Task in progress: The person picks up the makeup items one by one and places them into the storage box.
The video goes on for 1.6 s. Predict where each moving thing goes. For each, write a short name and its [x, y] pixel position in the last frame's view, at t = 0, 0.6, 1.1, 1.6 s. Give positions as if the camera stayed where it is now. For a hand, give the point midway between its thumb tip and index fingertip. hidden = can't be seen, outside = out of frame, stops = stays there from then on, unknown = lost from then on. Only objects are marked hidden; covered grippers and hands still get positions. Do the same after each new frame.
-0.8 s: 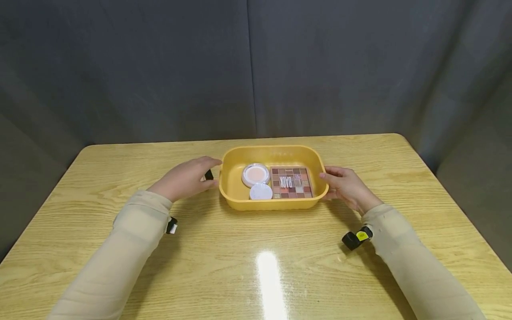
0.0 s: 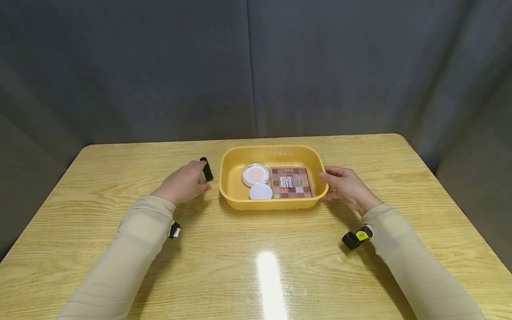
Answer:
left hand: [211, 172] [206, 186] stops

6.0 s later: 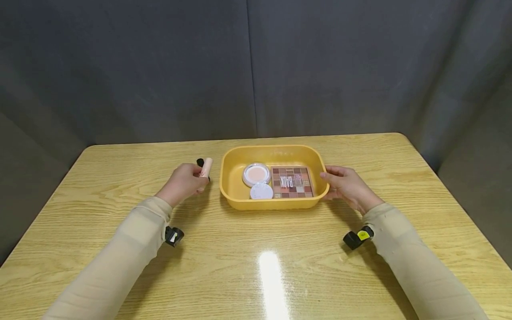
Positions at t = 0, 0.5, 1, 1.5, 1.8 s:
pale pink makeup tube: [206, 171] [210, 167] [215, 165] [222, 162] [226, 161]
left hand: [211, 178] [215, 175] [218, 174] [223, 168] [226, 167]

